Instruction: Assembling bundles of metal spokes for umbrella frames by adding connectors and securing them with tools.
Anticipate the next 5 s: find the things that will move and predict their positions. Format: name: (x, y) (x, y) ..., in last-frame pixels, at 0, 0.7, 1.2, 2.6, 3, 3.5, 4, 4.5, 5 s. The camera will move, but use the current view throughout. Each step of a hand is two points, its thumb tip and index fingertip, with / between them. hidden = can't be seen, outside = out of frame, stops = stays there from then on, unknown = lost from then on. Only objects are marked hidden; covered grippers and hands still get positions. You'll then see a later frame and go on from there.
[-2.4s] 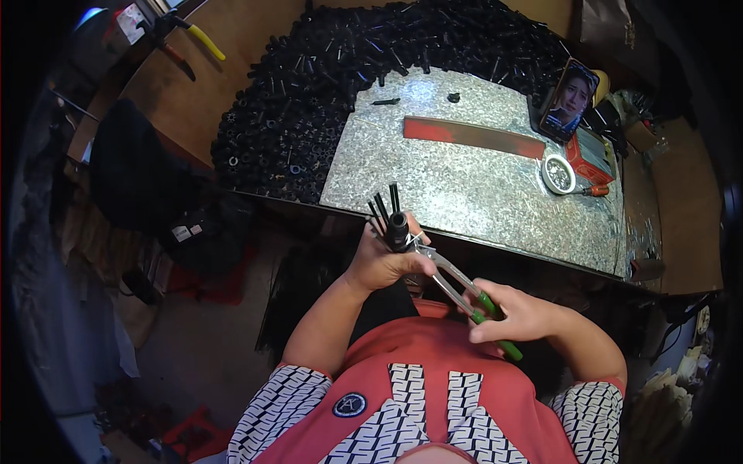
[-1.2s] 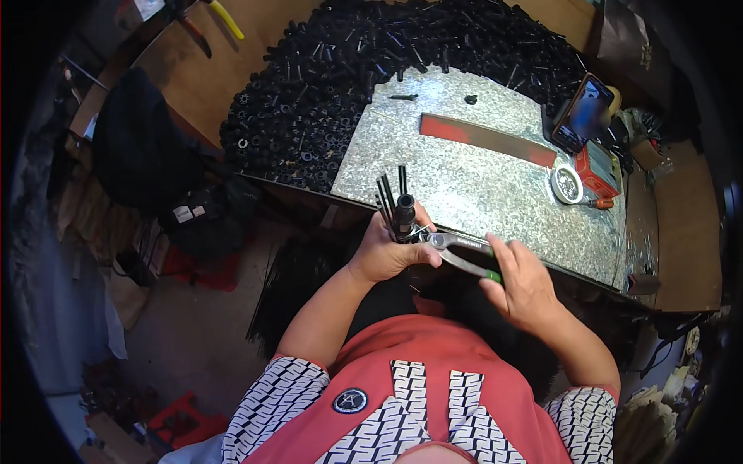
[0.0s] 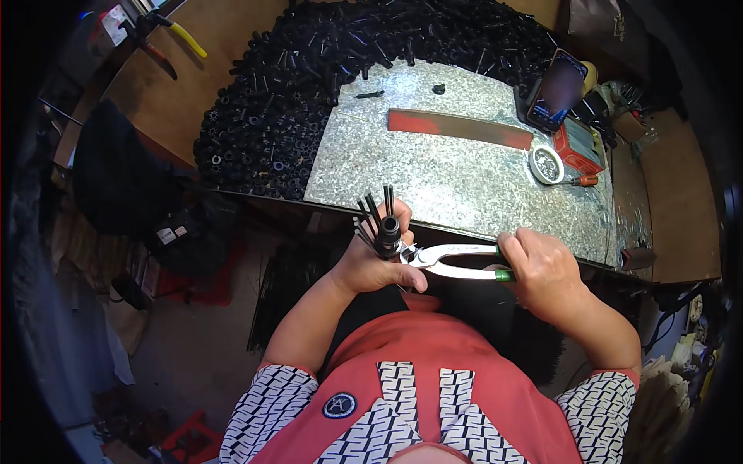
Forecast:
green-handled pincers: (464, 261) (467, 241) (473, 230) (465, 316) (466, 308) (461, 292) (473, 264) (462, 268) (534, 175)
bundle of black umbrella spokes: (383, 232) (346, 222) (341, 228) (366, 281) (366, 265) (372, 248) (404, 241) (392, 236) (371, 228)
left hand: (421, 290)/(396, 227) (366, 262)/(373, 232) (382, 275)/(372, 244) (415, 325)/(425, 270) (404, 323)/(425, 261) (405, 304)/(421, 249) (439, 294)/(437, 245) (426, 297)/(435, 238) (418, 273)/(407, 215)
right hand: (501, 271)/(507, 243) (491, 278)/(512, 261) (512, 225)/(531, 217) (496, 366)/(486, 339) (498, 325)/(496, 337) (495, 320)/(496, 327) (510, 284)/(490, 235) (473, 294)/(483, 274) (548, 195)/(554, 190)

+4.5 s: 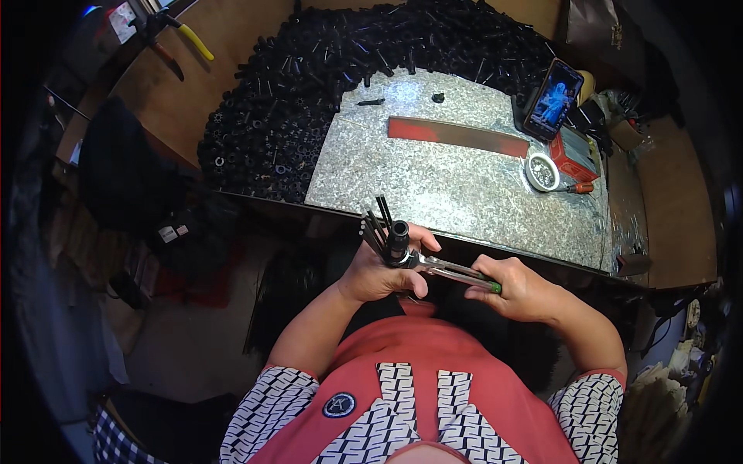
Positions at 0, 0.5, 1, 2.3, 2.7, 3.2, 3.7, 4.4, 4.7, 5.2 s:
green-handled pincers: (457, 273) (530, 183) (514, 154) (508, 160) (515, 154) (516, 153) (512, 157) (513, 157) (516, 144) (417, 230)
bundle of black umbrella spokes: (390, 240) (370, 232) (369, 240) (371, 242) (369, 241) (369, 243) (369, 243) (367, 243) (368, 242) (374, 241)
left hand: (422, 299)/(432, 243) (414, 277)/(405, 220) (417, 280)/(406, 222) (417, 280)/(407, 224) (416, 278)/(405, 224) (417, 280)/(407, 227) (415, 277)/(406, 226) (412, 276)/(402, 226) (415, 274)/(402, 226) (406, 279)/(399, 214)
right hand: (469, 298)/(478, 279) (543, 202)/(549, 197) (539, 174)/(540, 173) (531, 176)/(535, 173) (536, 173)/(540, 169) (536, 177)/(542, 171) (535, 175)/(538, 171) (536, 176)/(539, 172) (542, 173)/(540, 164) (411, 253)/(411, 248)

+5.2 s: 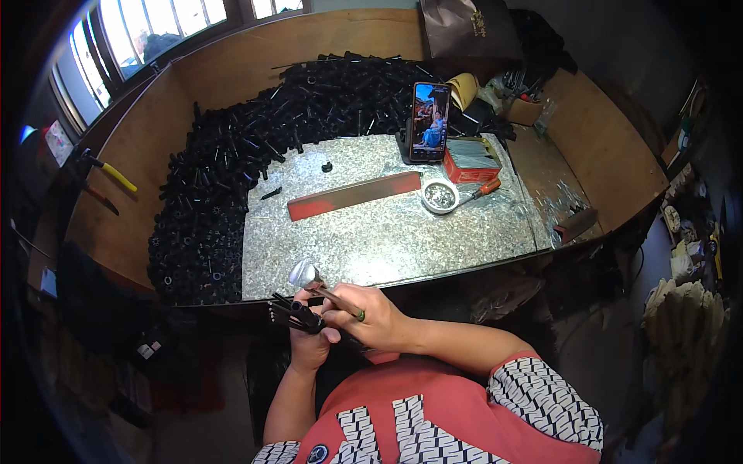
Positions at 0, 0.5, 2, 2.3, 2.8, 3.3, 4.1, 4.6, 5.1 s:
green-handled pincers: (330, 296) (324, 296) (318, 297) (300, 304) (345, 316) stops
bundle of black umbrella spokes: (301, 316) (297, 316) (295, 316) (293, 325) (273, 324) (292, 319) (290, 316) (296, 315) (287, 322)
left hand: (334, 339)/(318, 285) (331, 340)/(315, 288) (328, 337)/(315, 290) (325, 343)/(318, 295) (309, 344)/(308, 298) (330, 347)/(333, 308) (336, 338)/(325, 305) (339, 337)/(326, 303) (337, 343)/(322, 303)
right hand: (330, 316)/(331, 311) (327, 321)/(327, 314) (324, 320)/(329, 315) (318, 326)/(319, 314) (396, 321)/(359, 290) (392, 308)/(358, 285) (399, 311)/(355, 281) (396, 307)/(360, 284) (399, 309)/(353, 292)

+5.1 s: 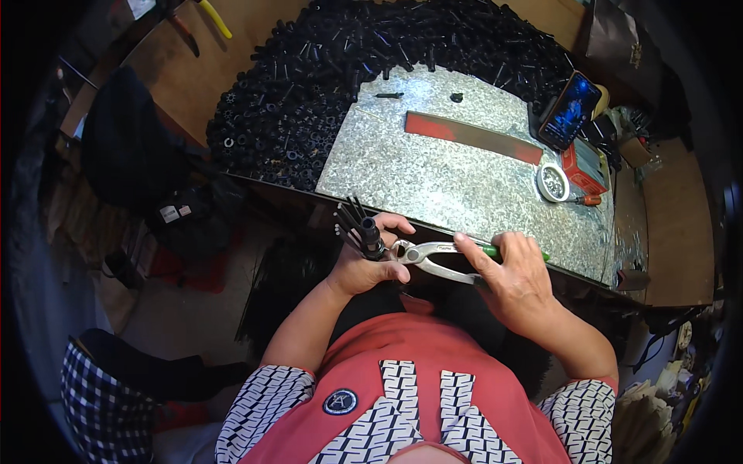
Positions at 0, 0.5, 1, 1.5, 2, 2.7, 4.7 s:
green-handled pincers: (455, 259) (446, 261) (489, 203) (547, 228) stops
bundle of black umbrella spokes: (363, 233) (361, 231) (322, 220) (395, 276) (543, 252) (452, 246) (475, 205)
left hand: (412, 279)/(409, 229) (414, 259)/(409, 242) (366, 219)/(351, 232) (216, 177)/(245, 209) (419, 317)/(430, 309) (487, 213)/(486, 198) (296, 106)/(298, 97)
right hand: (486, 271)/(462, 233) (471, 281)/(453, 245) (470, 237)/(478, 193) (412, 320)/(425, 237) (479, 280)/(489, 272) (454, 288)/(451, 257) (469, 183)/(474, 187)

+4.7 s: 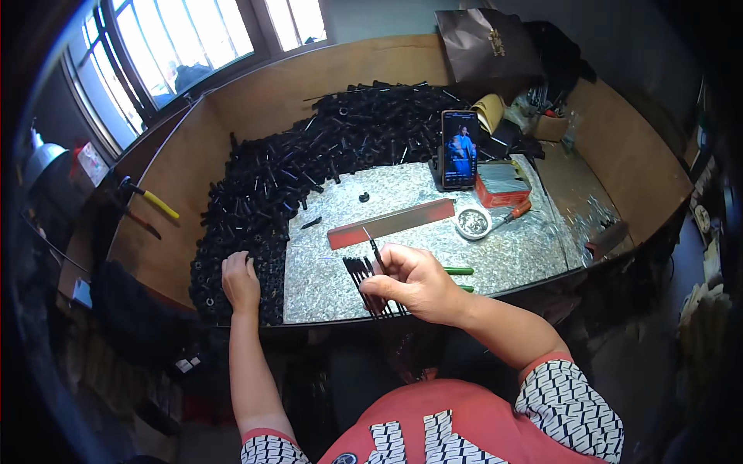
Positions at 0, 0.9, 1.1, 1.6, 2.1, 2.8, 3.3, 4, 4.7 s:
bundle of black umbrella spokes: (380, 296) (375, 306) (373, 306) (372, 305) (369, 304) (364, 304) (363, 304) (367, 320) (354, 305)
round black plastic connector: hidden (326, 250) (322, 250) (329, 256) (331, 259) (334, 260) (331, 258) (340, 282) (333, 280)
left hand: (248, 259)/(246, 251) (322, 266)/(318, 237) (324, 269)/(316, 241) (332, 275)/(328, 248) (336, 275)/(329, 252) (331, 272)/(330, 254) (325, 265)/(328, 240) (336, 288)/(341, 236) (346, 291)/(333, 266)
right hand: (366, 284)/(374, 283) (361, 285)/(362, 281) (360, 283)/(361, 279) (358, 285)/(356, 278) (355, 283)/(356, 283) (354, 281)/(350, 287) (354, 280)/(347, 288) (355, 312)/(344, 314) (352, 299)/(363, 302)

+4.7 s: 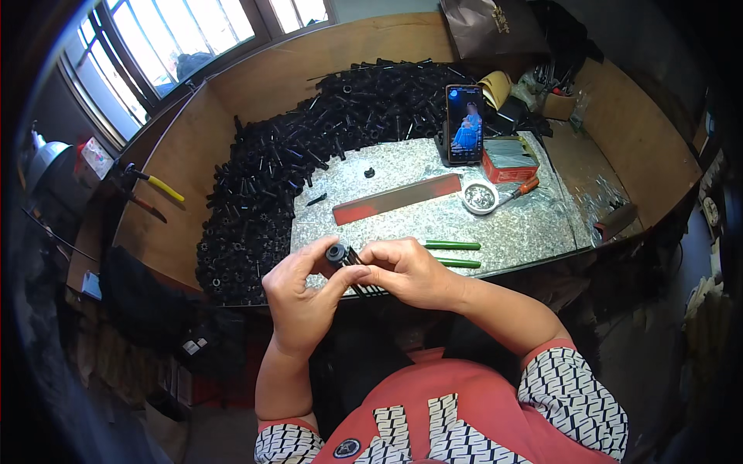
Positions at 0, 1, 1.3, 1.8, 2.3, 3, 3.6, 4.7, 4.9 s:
green-handled pincers: (441, 253) (441, 253) (405, 253) (403, 247) (403, 264) (406, 275) (404, 321) (414, 321) (412, 327)
bundle of black umbrella spokes: (358, 278) (341, 288) (331, 293) (339, 304) (355, 302) (360, 302) (364, 322) (374, 327) (372, 325)
round black plastic connector: (337, 253) (337, 280) (327, 284) (334, 297) (352, 295) (355, 298) (357, 318) (368, 324) (366, 323)
left hand: (350, 264)/(337, 239) (352, 274)/(340, 271) (345, 276)/(334, 269) (354, 288)/(348, 289) (385, 291)/(357, 281) (397, 300)/(367, 278) (390, 347)/(379, 304) (401, 358)/(392, 309) (400, 356)/(391, 306)
right hand: (356, 272)/(368, 276) (388, 300)/(393, 282) (432, 268)/(441, 252) (432, 261)/(445, 251) (447, 258)/(451, 242) (453, 263)/(450, 243) (451, 337)/(453, 317) (475, 320)/(436, 294) (475, 331)/(434, 315)

